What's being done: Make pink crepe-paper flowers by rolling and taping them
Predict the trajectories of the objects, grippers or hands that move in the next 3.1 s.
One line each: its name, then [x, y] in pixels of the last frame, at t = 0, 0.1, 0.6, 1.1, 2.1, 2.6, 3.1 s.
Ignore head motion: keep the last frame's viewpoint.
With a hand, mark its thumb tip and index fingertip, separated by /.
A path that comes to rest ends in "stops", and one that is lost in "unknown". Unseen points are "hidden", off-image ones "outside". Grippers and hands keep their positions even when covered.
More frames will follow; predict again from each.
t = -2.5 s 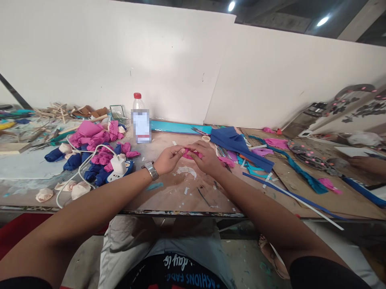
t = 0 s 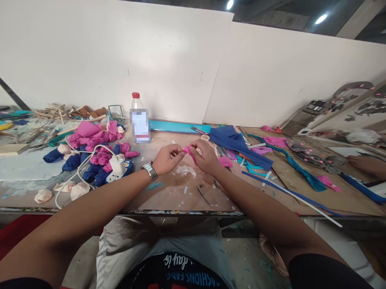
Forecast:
pink crepe-paper strip: [188, 151] [188, 151] [187, 152] [191, 154] [193, 161] stops
left hand: [186, 152]/[182, 157] [186, 152]/[182, 157] [186, 152]/[181, 158] [185, 153]/[184, 155] [185, 160]/[186, 158] stops
right hand: [190, 147]/[189, 150] [189, 148]/[189, 150] [187, 150]/[189, 152] [191, 147]/[194, 155] [190, 149]/[197, 157] stops

